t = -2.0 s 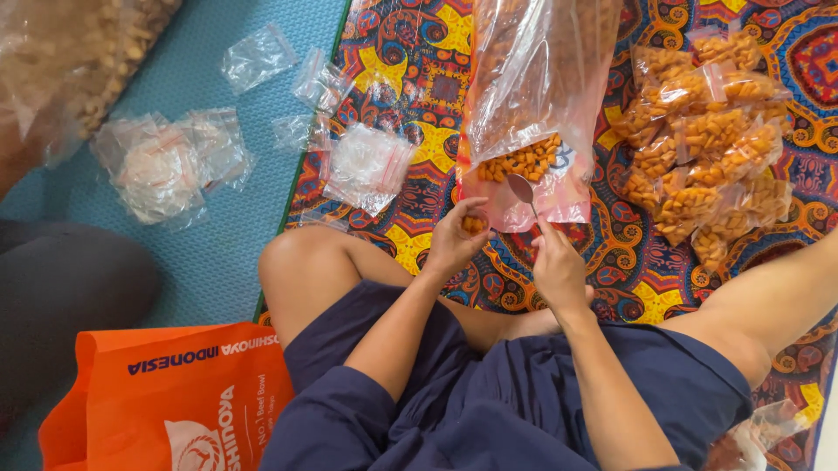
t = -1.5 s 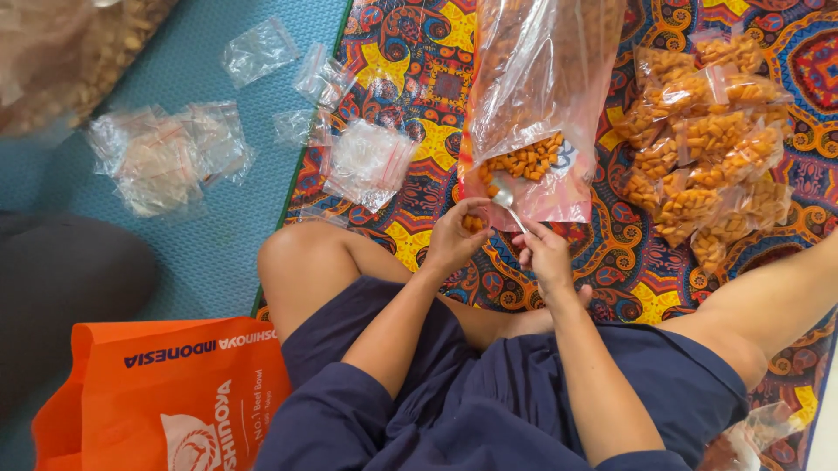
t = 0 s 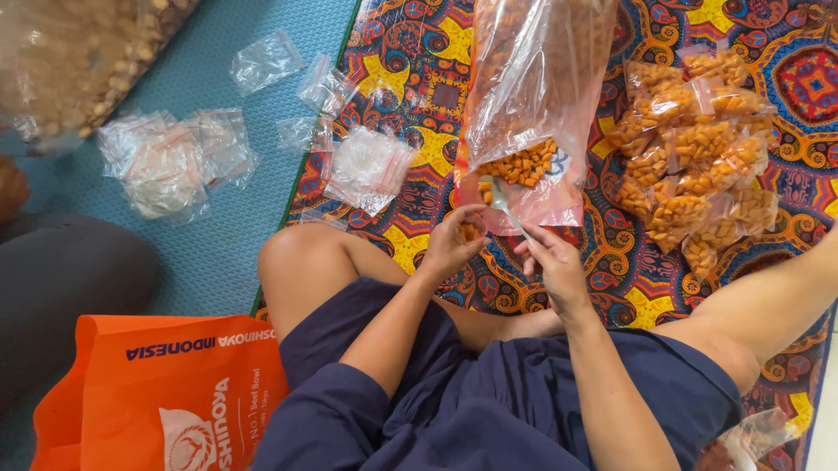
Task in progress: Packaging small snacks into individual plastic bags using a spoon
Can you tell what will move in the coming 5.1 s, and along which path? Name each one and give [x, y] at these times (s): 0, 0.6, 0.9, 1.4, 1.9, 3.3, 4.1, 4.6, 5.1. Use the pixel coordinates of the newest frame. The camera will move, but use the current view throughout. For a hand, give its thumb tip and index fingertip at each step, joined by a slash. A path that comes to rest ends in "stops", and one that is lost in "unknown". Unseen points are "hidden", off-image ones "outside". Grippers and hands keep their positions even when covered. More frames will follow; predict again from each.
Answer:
metal spoon: [515, 220] [536, 219] [500, 213] [509, 215] [512, 251] [502, 222] stops
small clear zip bag: [470, 232] [471, 232] [471, 231] [471, 231] [477, 231] [537, 280] [540, 290] [541, 280] [539, 279]
left hand: [491, 244]/[486, 210] [490, 243]/[485, 208] [490, 243]/[487, 213] [491, 242]/[488, 209] [491, 246]/[489, 208] [547, 283]/[552, 262] [550, 300]/[546, 287] [538, 282]/[540, 264] [531, 273]/[533, 259]
right hand: [531, 243]/[524, 225] [542, 247]/[539, 223] [507, 227]/[506, 210] [522, 231]/[517, 216] [538, 280]/[523, 254] [523, 299]/[539, 265] [552, 296]/[559, 283] [565, 288]/[565, 277] [563, 279]/[564, 273]

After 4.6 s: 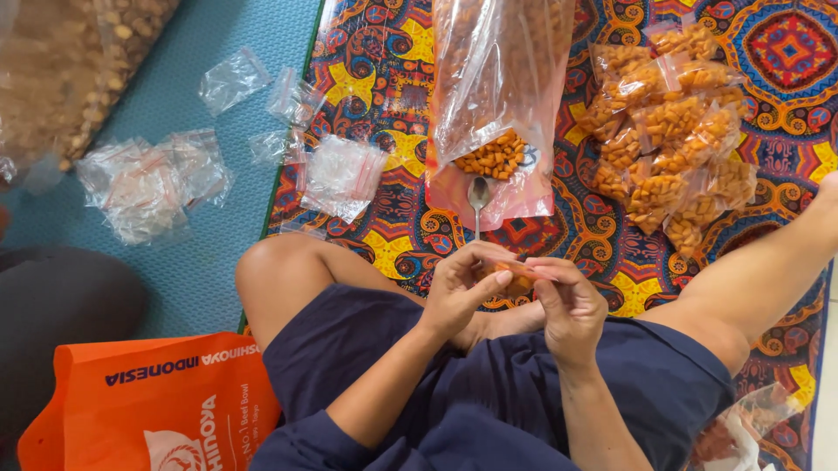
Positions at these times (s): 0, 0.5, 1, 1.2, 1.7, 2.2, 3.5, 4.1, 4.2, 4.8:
small clear zip bag: [515, 275] [515, 271] [519, 273] [516, 276] [531, 288] [532, 335] [546, 388] [508, 337] [503, 324] [527, 281]
left hand: [511, 277]/[512, 258] [504, 268]/[506, 254] [515, 277]/[514, 267] [512, 274]/[513, 267] [513, 275]/[518, 265] [513, 304]/[515, 293] [517, 344]/[511, 341] [482, 320]/[481, 323] [474, 309]/[475, 311] [521, 313]/[514, 269]
right hand: [539, 281]/[539, 270] [537, 272]/[537, 266] [536, 277]/[540, 264] [535, 274]/[534, 270] [554, 278]/[553, 269] [543, 301]/[545, 298] [526, 357]/[528, 336] [504, 330]/[506, 327] [510, 336]/[522, 318] [502, 313]/[496, 288]

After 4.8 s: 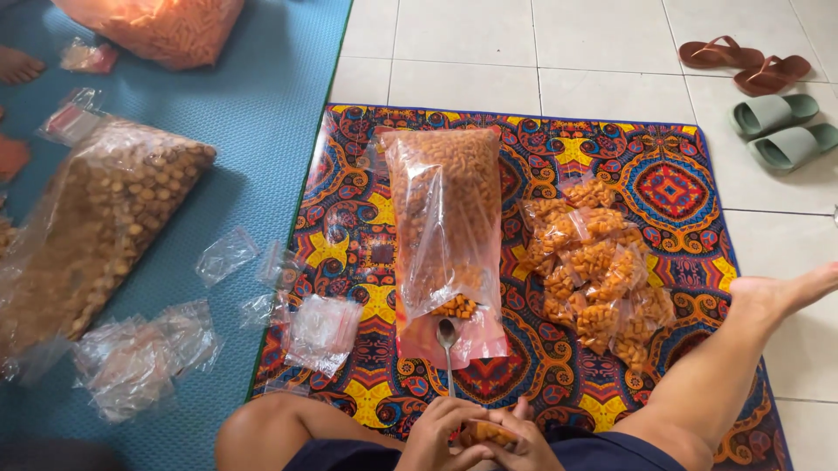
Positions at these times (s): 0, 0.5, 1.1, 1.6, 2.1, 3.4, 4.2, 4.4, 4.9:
small clear zip bag: [484, 433] [480, 447] [496, 419] [640, 312] stops
small clear zip bag: hidden hidden hidden [332, 322] [331, 318] [452, 388] [449, 400] [445, 401] [439, 405]
left hand: [492, 453]/[481, 408] [485, 451]/[479, 422] [487, 430]/[481, 384] [344, 327]/[336, 314] [341, 326]/[327, 313] [445, 402]/[440, 378] [462, 405]/[452, 399] [459, 402]/[445, 400] [448, 412]/[447, 378]
right hand: [479, 448]/[472, 419] [474, 454]/[468, 423] [489, 432]/[481, 410] [626, 331]/[647, 299] [615, 357]/[620, 338] [459, 391]/[471, 354] [464, 415]/[467, 404] [457, 421]/[451, 415] [445, 422]/[445, 416]

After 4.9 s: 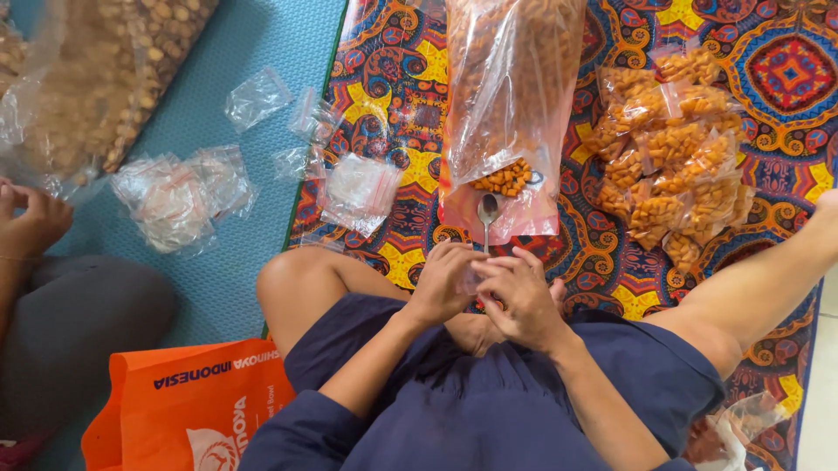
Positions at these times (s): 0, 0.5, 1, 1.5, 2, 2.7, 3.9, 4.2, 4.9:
metal spoon: [487, 229] [487, 229] [487, 229] [487, 229] [486, 230] [520, 186] [532, 211] [535, 217] [498, 232]
small clear zip bag: [474, 276] [433, 269] [441, 271] [469, 287] [425, 259] [432, 259] [434, 249] [441, 248] [462, 258]
left hand: [480, 285]/[486, 252] [451, 275]/[440, 241] [461, 282]/[456, 254] [484, 292]/[480, 263] [443, 263]/[435, 234] [443, 258]/[440, 236] [449, 257]/[443, 230] [462, 258]/[449, 231] [483, 266]/[470, 237]
right hand: [479, 292]/[481, 285] [488, 259]/[501, 249] [483, 262]/[478, 263] [475, 275]/[472, 271] [484, 259]/[497, 250] [509, 194]/[511, 180] [494, 210]/[489, 186] [533, 250]/[535, 215] [511, 265]/[500, 230]

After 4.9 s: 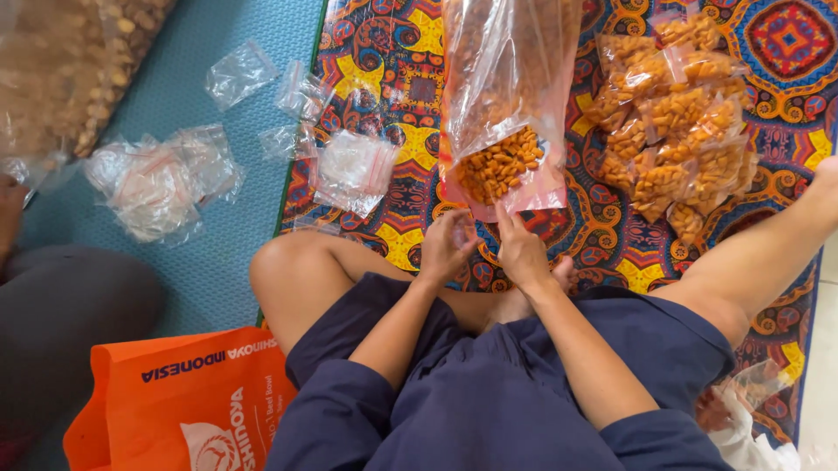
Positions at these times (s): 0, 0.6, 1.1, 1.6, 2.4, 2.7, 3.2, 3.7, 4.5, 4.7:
metal spoon: [498, 203] [523, 217] [505, 226] [507, 236] [505, 218] [503, 219] [495, 236] [505, 208] [503, 223] [494, 235]
right hand: [512, 236]/[499, 201] [535, 236]/[530, 227] [522, 235]/[515, 228] [529, 256]/[519, 242] [514, 229]/[507, 219] [522, 233]/[515, 225] [518, 258]/[508, 244] [519, 228]/[513, 212] [523, 241]/[515, 227] [517, 257]/[509, 241]

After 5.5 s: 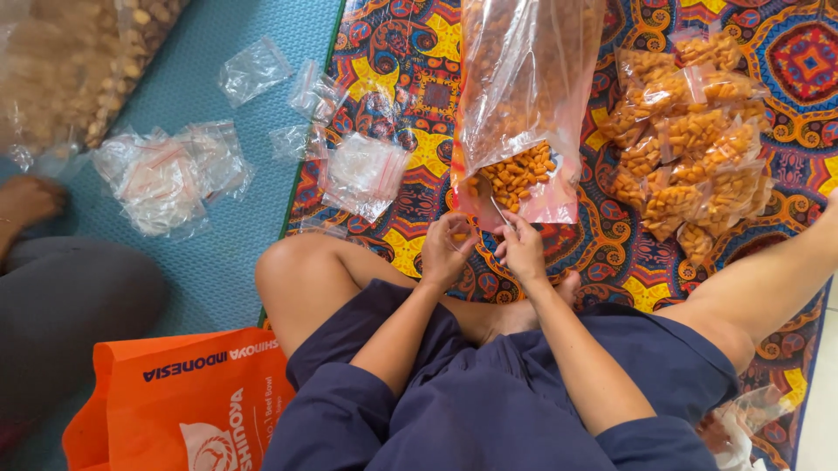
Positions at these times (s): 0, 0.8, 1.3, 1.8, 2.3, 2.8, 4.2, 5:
metal spoon: [499, 212] [499, 249] [515, 216] [515, 222] [526, 228] [508, 226] [496, 235] [496, 235]
right hand: [508, 227]/[504, 213] [521, 273]/[513, 255] [526, 240]/[522, 220] [531, 249]/[525, 232] [536, 258]/[530, 239] [522, 246]/[518, 234] [559, 232]/[553, 219] unknown

